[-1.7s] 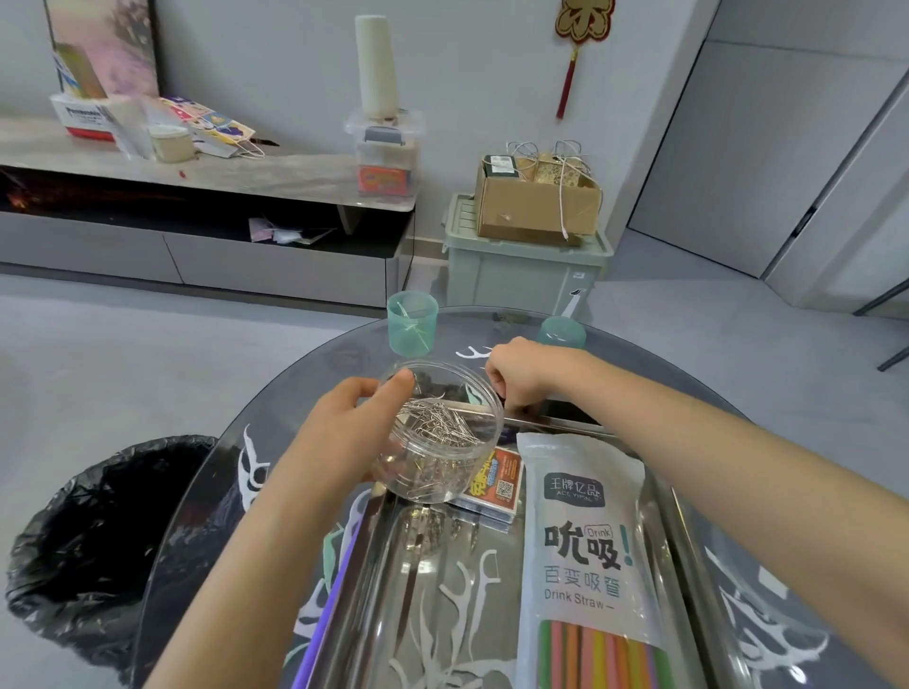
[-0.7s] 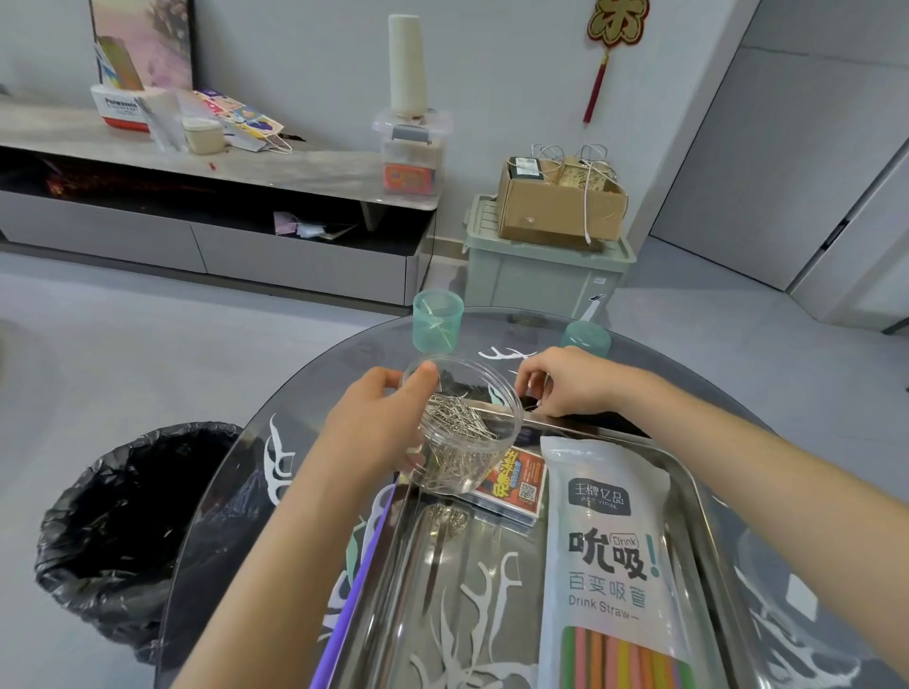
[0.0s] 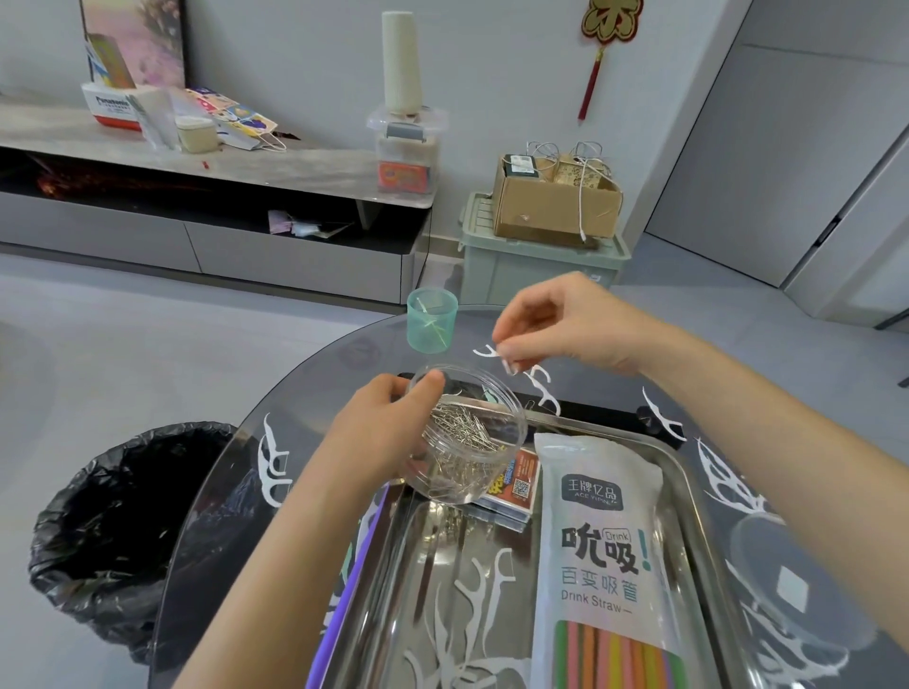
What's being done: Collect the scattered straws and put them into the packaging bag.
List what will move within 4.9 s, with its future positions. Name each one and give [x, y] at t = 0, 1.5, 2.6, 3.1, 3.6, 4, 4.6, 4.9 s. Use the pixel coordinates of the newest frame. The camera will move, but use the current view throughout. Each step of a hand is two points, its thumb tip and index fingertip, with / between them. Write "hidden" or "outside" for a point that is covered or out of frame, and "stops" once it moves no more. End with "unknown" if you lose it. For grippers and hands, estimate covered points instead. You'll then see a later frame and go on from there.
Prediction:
clear round plastic box of paper clips: [460, 435] [450, 437] [431, 417] [364, 382] [345, 366] [339, 363] [353, 365] [352, 363]
stainless steel tray: [528, 590] [528, 590] [528, 590] [528, 590] [528, 590] [528, 590] [536, 570] [542, 576]
left hand: [440, 363]/[433, 392] [427, 365]/[422, 395] [402, 352]/[405, 379] [331, 329]/[338, 352] [305, 314]/[316, 333] [301, 310]/[313, 331] [318, 315]/[326, 340] [316, 315]/[327, 336]
right hand: [499, 357]/[495, 347] [523, 371]/[516, 371] [535, 388]/[565, 423] [457, 372]/[462, 403] [495, 402]/[496, 415] [473, 378]/[474, 419] [508, 407]/[500, 420] [528, 436]/[514, 431]

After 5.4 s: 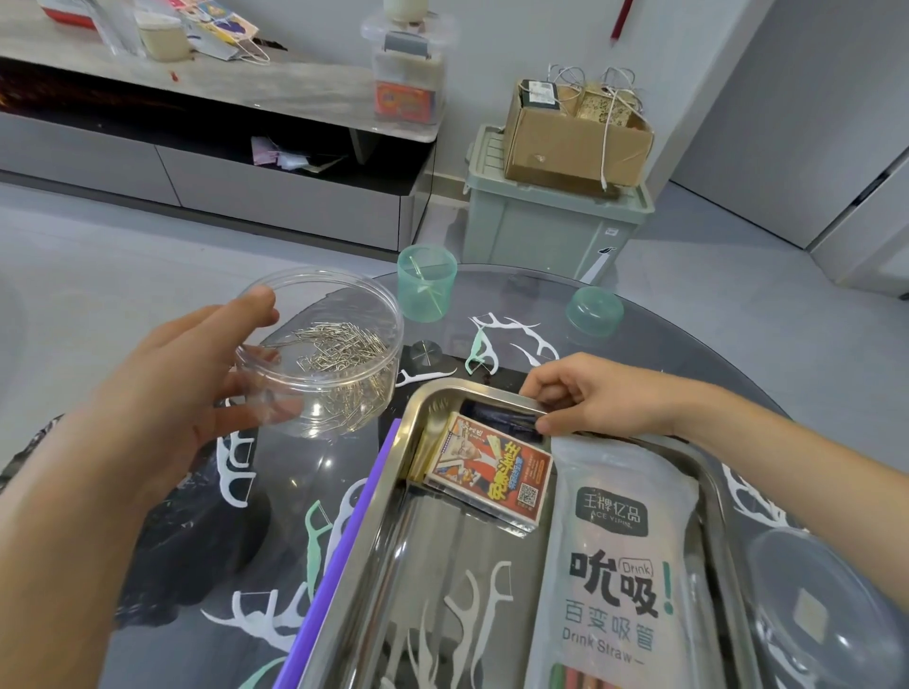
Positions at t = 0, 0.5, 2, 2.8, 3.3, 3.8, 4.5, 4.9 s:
clear round plastic box of paper clips: [322, 351] [322, 354] [320, 356] [244, 407] [147, 537] [230, 437] [324, 390] [325, 407]
purple straw: [338, 557] [338, 557] [338, 557] [338, 557] [330, 588] [344, 571] [554, 391] [628, 499]
stainless steel tray: [533, 568] [528, 564] outside stops
left hand: [264, 284]/[285, 311] [265, 281]/[285, 312] [268, 292]/[287, 315] [153, 354]/[178, 378] [6, 499]/[56, 523] [100, 411]/[141, 432] [250, 335]/[268, 362] [282, 378]/[242, 323]
right hand: [533, 427]/[525, 418] [506, 373]/[495, 379] [485, 357]/[487, 357] [389, 496]/[376, 502] [297, 615]/[291, 591] [302, 559]/[289, 547] [548, 388]/[541, 397] [654, 456]/[690, 396]

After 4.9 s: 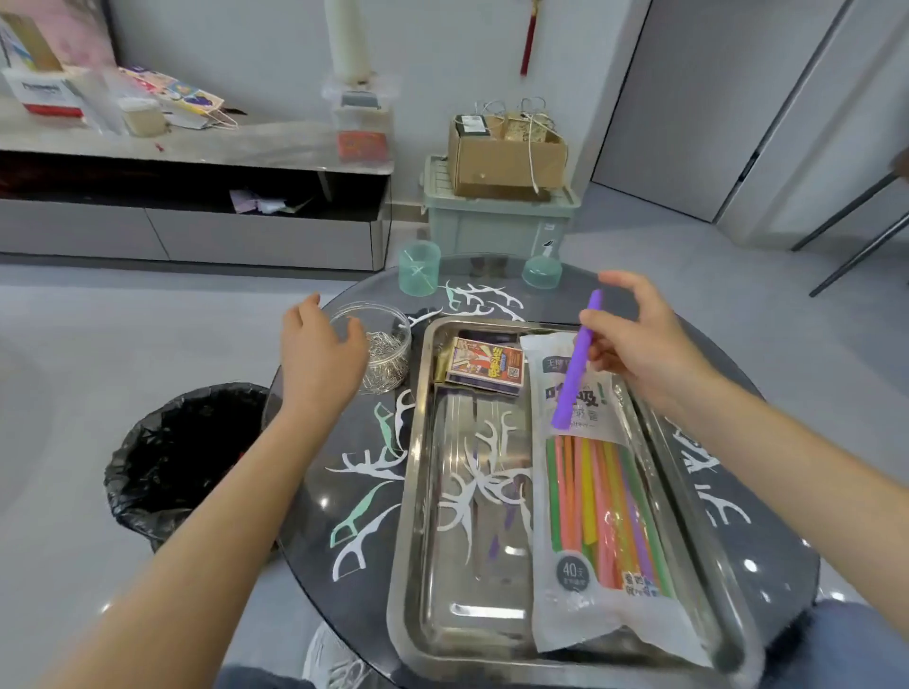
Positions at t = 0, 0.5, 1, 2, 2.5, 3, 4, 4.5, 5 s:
purple straw: [578, 359] [731, 323] [810, 349] outside outside outside outside [831, 253] hidden
bag of colored drinking straws: [596, 476] [558, 472] [560, 458] [627, 346] [608, 371] [594, 366] [612, 389] [614, 330] [657, 322]
left hand: [356, 316]/[318, 292] [617, 433]/[515, 396] [620, 429]/[577, 424] [597, 430]/[602, 363] [609, 461]/[580, 383] [565, 428]/[555, 389] [571, 441]/[598, 350] [595, 400]/[607, 351] [567, 376]/[597, 327]
right hand: [581, 316]/[595, 281] [688, 359]/[681, 382] [775, 353]/[724, 387] outside unknown

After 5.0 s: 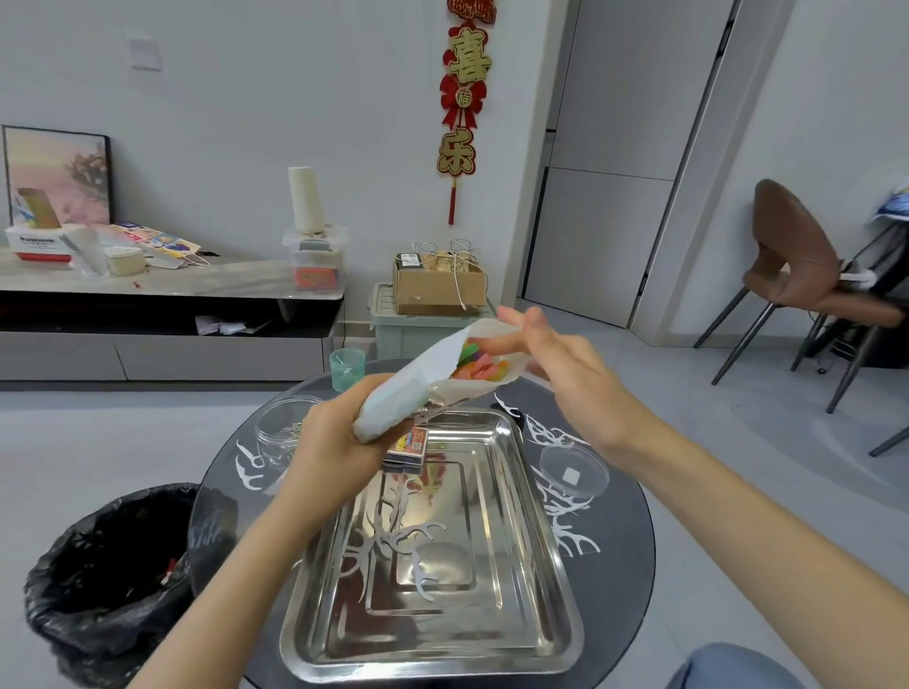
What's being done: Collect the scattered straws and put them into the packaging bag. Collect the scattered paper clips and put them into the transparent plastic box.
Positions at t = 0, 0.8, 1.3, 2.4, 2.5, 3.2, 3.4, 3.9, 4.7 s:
clear round plastic box of paper clips: [286, 430] [286, 430] [286, 430] [286, 430] [300, 424] [341, 397] [380, 412] [426, 442] [408, 433]
clear round plastic lid: [572, 472] [572, 472] [567, 469] [348, 407] [339, 407] [337, 379] [382, 391] [428, 419] [427, 399]
bag of colored drinking straws: [438, 376] [457, 489] [463, 514] [471, 534] stops
left hand: [410, 422]/[411, 384] [473, 438]/[451, 437] [478, 470]/[435, 423] [332, 447]/[247, 381] [332, 444]/[248, 380] [369, 433]/[306, 339] [417, 449]/[355, 358] [462, 488]/[401, 370] [444, 461]/[394, 370]
right hand: [522, 318]/[465, 342] [560, 458]/[548, 448] [548, 487]/[569, 439] [337, 438]/[338, 372] [334, 437]/[330, 373] [323, 417]/[307, 346] [373, 431]/[345, 356] [401, 451]/[403, 369] [408, 413]/[392, 348]

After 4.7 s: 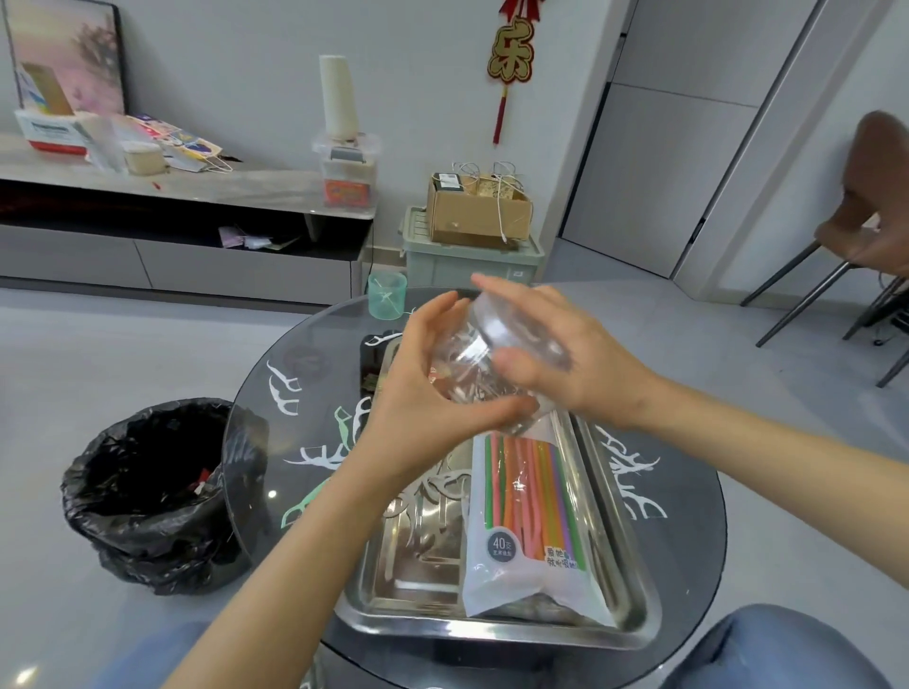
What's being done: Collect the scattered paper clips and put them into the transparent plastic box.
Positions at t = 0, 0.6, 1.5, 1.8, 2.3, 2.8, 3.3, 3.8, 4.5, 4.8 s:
clear round plastic box of paper clips: [484, 372] [473, 396] [450, 397] [430, 382] [442, 368] [510, 362] [432, 414] [452, 427] stops
clear round plastic lid: [518, 332] [495, 353] [467, 364] [433, 353] [452, 338] [519, 332] [433, 389] [452, 406] stops
stainless steel tray: [490, 497] [490, 497] [490, 497] [490, 497] [490, 497] [490, 497] [490, 497] [495, 484] [491, 429] [486, 461]
bunch of white floss picks: [429, 494] [429, 494] [429, 494] [429, 494] [429, 494] [429, 492] [406, 537] [424, 536] stops
left hand: [535, 411]/[466, 295] [438, 330]/[491, 345] [430, 333]/[483, 357] [393, 338]/[460, 337] [377, 311]/[447, 321] [464, 451]/[462, 437] [436, 487]/[434, 497] [375, 447]/[363, 438] [380, 416]/[382, 387] [380, 457]/[387, 436]
right hand: [495, 348]/[472, 265] [484, 368]/[459, 285] [456, 416]/[413, 319] [420, 335]/[414, 290] [409, 365]/[422, 277] [481, 353]/[493, 286] [405, 424]/[405, 347] [475, 398]/[480, 359] [609, 431]/[584, 414] [606, 466]/[584, 445]

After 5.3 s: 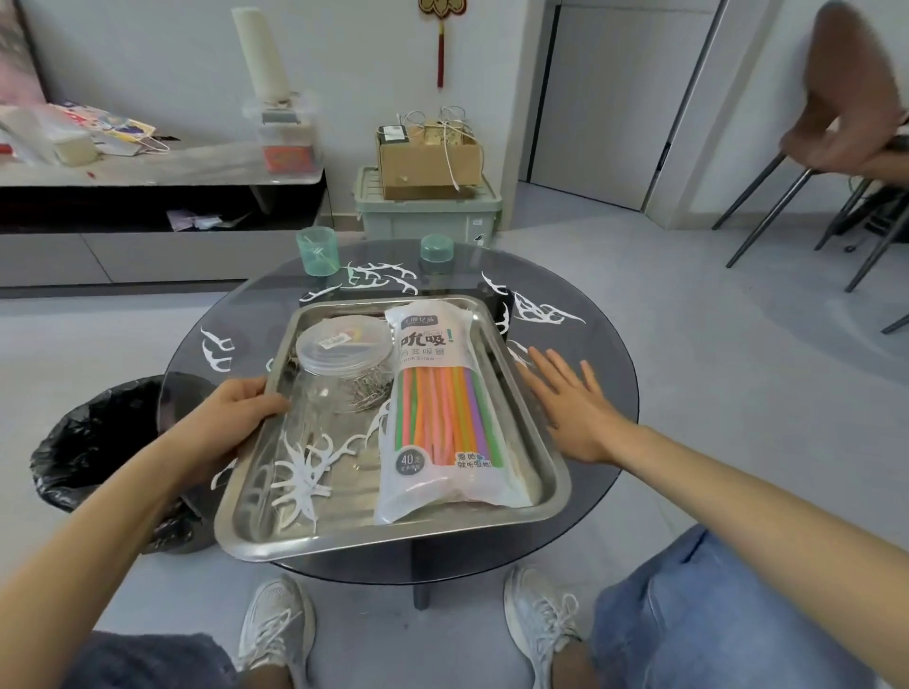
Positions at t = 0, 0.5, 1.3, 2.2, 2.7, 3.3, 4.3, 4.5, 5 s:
stainless steel tray: [396, 419] [434, 437] [485, 407] stops
translucent green cup: [318, 250] [318, 250] [318, 250] [293, 252] [171, 363] [180, 386] [201, 362] [204, 364] [177, 382]
white floss pick: hidden hidden [258, 408] [258, 408] [258, 408] [257, 387] [198, 348] [203, 353] [173, 373]
white floss pick: hidden hidden [295, 367] [295, 367] [295, 367] [295, 367] [295, 367] [295, 367] [276, 392]
left hand: [287, 410]/[302, 410] [328, 417]/[339, 413] [297, 296]/[288, 296] [316, 263]/[277, 245] [205, 385]/[164, 345] [208, 411]/[173, 366] [246, 392]/[198, 336] [243, 391]/[201, 343] [204, 408]/[164, 373]
right hand: [533, 413]/[520, 358] [519, 325]/[515, 301] [358, 280]/[350, 251] [327, 253]/[314, 229] [262, 427]/[246, 359] [270, 372]/[264, 374] [232, 348]/[217, 351] [219, 314]/[210, 321] [293, 386]/[287, 373]

